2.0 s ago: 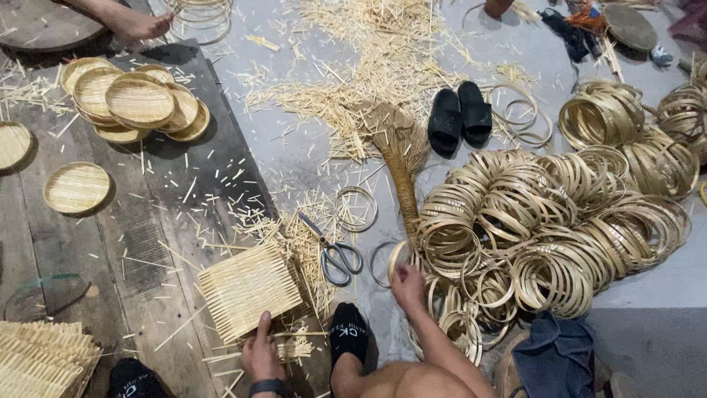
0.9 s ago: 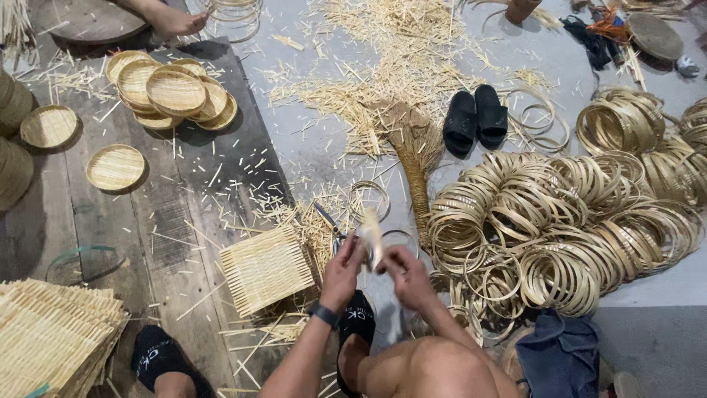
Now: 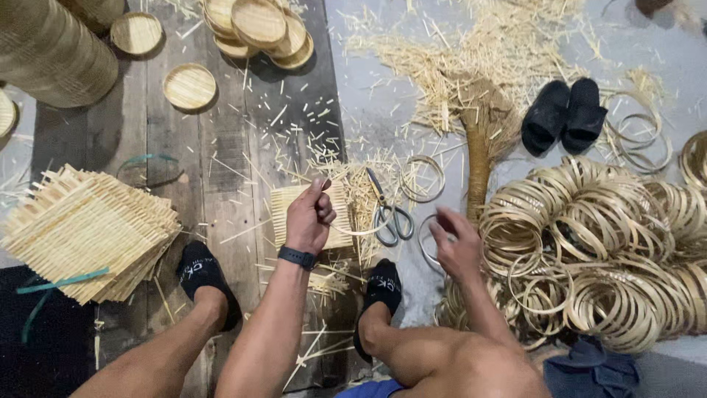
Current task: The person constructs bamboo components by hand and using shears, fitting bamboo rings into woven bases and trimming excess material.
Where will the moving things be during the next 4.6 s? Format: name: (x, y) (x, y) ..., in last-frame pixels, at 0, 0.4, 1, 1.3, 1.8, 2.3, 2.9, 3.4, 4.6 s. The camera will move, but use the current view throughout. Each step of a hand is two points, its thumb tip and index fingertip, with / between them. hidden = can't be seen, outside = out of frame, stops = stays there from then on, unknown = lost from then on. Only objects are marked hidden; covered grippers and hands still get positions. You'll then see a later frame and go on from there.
bamboo strip ring: (351, 216) (358, 237) (343, 247) (337, 240) (300, 197) (321, 221) (320, 230) (309, 230) (316, 227)
left hand: (315, 183)/(329, 187) (348, 201)/(360, 213) (301, 165)/(318, 199) (290, 171)/(299, 214) (250, 169)/(263, 183) (282, 181)/(282, 199) (292, 191)/(290, 212) (277, 187)/(290, 201) (291, 226)/(283, 222)
right hand: (434, 225)/(441, 209) (383, 214)/(373, 197) (319, 212)/(316, 204) (311, 219)/(319, 211) (348, 161)/(334, 179) (339, 172)/(345, 198) (341, 191)/(355, 209) (335, 205)/(335, 213) (341, 220)/(342, 218)

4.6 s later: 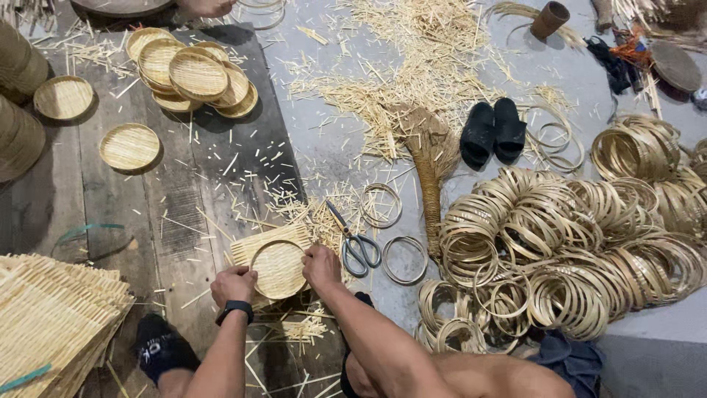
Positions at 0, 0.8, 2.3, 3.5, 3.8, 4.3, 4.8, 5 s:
square woven bamboo mat: (276, 263) (276, 263) (276, 263) (294, 271) stops
bamboo strip ring: (281, 269) (279, 267) (284, 273) (294, 273) stops
left hand: (254, 271)/(245, 269) (251, 273)/(244, 269) (256, 273)/(251, 269) (285, 243)/(286, 241) (286, 243)/(288, 239) (286, 243)/(285, 241) stops
right hand: (305, 257)/(306, 255) (305, 257)/(307, 252) (308, 260)/(311, 258) (295, 297)/(301, 310) (291, 293)/(294, 302) (292, 302)/(296, 319) (307, 259)/(313, 263) (307, 249)/(315, 258)

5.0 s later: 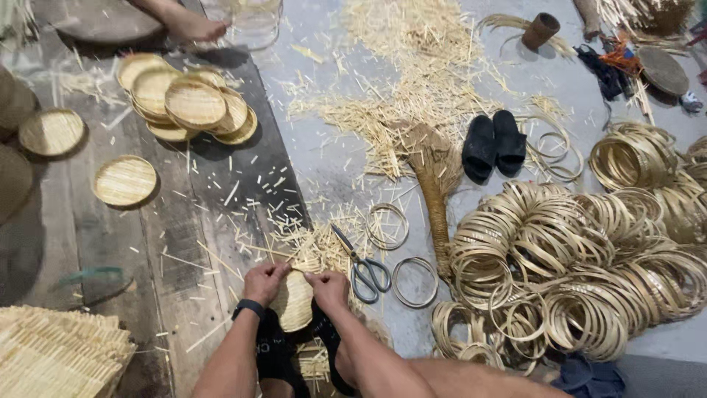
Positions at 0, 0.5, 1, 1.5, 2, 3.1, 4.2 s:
square woven bamboo mat: (294, 298) (290, 309) (282, 307) (276, 316) (271, 316) (278, 311) (281, 312)
bamboo strip ring: (294, 300) (288, 307) (281, 307) (276, 315) hidden hidden hidden
metal shears: (360, 265) (360, 265) (360, 265) (360, 265) (351, 273) (332, 308) (329, 304)
round wooden mold block: hidden hidden hidden hidden (272, 318) (282, 311) (286, 310)
left hand: (286, 267)/(280, 268) (277, 274)/(266, 271) (255, 297)/(252, 303) (275, 301)/(256, 280) (285, 352)/(280, 332) (278, 338)/(290, 303) (296, 326)/(268, 296)
right hand: (306, 275)/(315, 283) (274, 267)/(280, 267) (263, 274)/(278, 278) (312, 260)/(314, 250) (365, 299)/(367, 287) (325, 325)/(336, 332) (342, 311)/(354, 299)

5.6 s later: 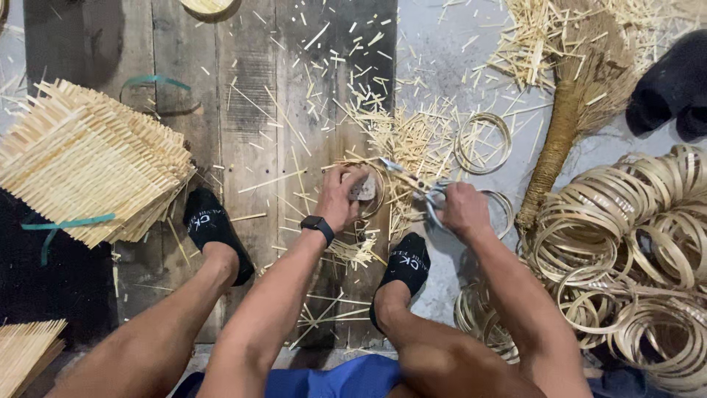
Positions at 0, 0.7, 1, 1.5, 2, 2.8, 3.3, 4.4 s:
square woven bamboo mat: (356, 188) (350, 194) (352, 196) (354, 196) (352, 197) (353, 192) (364, 212) (386, 200)
metal shears: (422, 190) (405, 191) (408, 189) (404, 191) (413, 191) (431, 178) (444, 175) (444, 175)
round wooden mold block: (362, 188) (360, 194) (362, 197) (364, 197) (362, 200) (354, 196) (365, 223) (382, 197)
thin hoop ring: (489, 216) (489, 216) (489, 216) (489, 216) (489, 216) (489, 216) (369, 203) (455, 195)
left hand: (353, 202)/(364, 170) (363, 211)/(356, 173) (361, 219)/(368, 175) (362, 214)/(363, 177) (353, 214)/(372, 184) (357, 189)/(337, 160) (361, 190)/(362, 184) (355, 194)/(354, 186)
right hand: (430, 203)/(449, 195) (420, 198)/(432, 191) (415, 204)/(436, 189) (410, 207)/(430, 192) (420, 203)/(437, 189) (424, 192)/(441, 182) (389, 200)/(388, 196) (399, 196)/(400, 197)

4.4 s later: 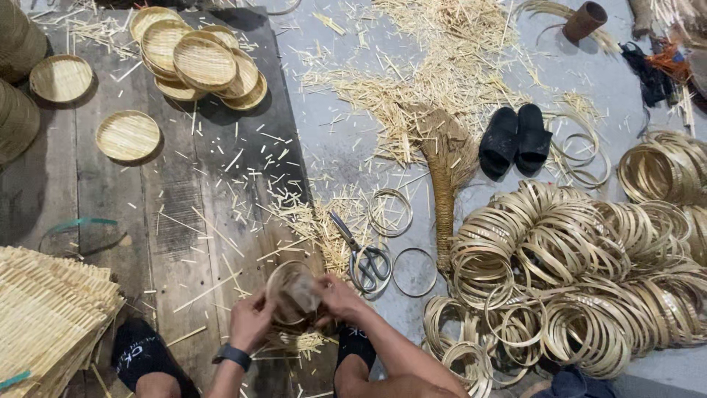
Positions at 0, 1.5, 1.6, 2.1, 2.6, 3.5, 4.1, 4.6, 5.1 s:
square woven bamboo mat: (291, 293) (135, 114) (116, 90) stops
bamboo strip ring: hidden (135, 114) (116, 90) stops
round wooden mold block: (298, 294) (310, 304) (291, 293) (262, 285) (262, 285) hidden hidden hidden hidden
square woven bamboo mat: hidden hidden hidden hidden hidden (243, 268) (270, 278) (269, 292) (146, 218)
rectangular woven bamboo mat: (44, 318) (44, 318) (44, 318) outside (3, 317) (47, 309) stops
left hand: (274, 300)/(272, 294) (223, 258)/(235, 273) (267, 277)/(265, 290) (34, 299)/outside outside (186, 290)/(183, 286) (219, 290)/(216, 291) (222, 297)/(231, 294) (154, 273)/(155, 276)
right hand: (312, 288)/(315, 290) (317, 296)/(319, 294) (313, 295)/(307, 290) (302, 286)/(298, 293) (311, 292)/(306, 297) (307, 278)/(300, 270) (306, 282)/(309, 286) (313, 278)/(295, 277) (316, 268)/(316, 274)

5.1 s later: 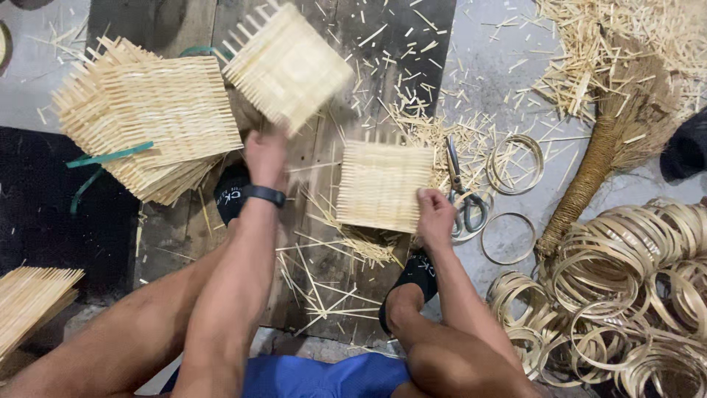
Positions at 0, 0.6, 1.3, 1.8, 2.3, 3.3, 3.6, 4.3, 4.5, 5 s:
thin hoop ring: (467, 216) (467, 216) (467, 216) (467, 216) (474, 217) (535, 235) stops
bamboo strip ring: (515, 164) (515, 164) (543, 173) (431, 227) (416, 223) (452, 270) (438, 247) (430, 194) (426, 199) (405, 189)
square woven bamboo mat: (287, 66) (302, 60) stops
square woven bamboo mat: (384, 185) (376, 188) (403, 201) stops
left hand: (280, 125)/(278, 128) (343, 190)/(336, 186) (325, 181)/(309, 164) (400, 165)/(402, 171) (377, 184)/(375, 192) (409, 140)/(418, 192) (391, 135)/(398, 174) (390, 130)/(379, 150) (391, 138)/(386, 156) (373, 149)/(370, 149)
right hand: (423, 190)/(419, 195) (398, 201)/(398, 198) (513, 191)/(516, 189) (472, 223)/(514, 198) (471, 230)/(471, 228) (397, 213)/(410, 193) (406, 185)/(414, 166) (479, 146)/(476, 182) (473, 150)/(473, 185) (434, 172)/(432, 173)

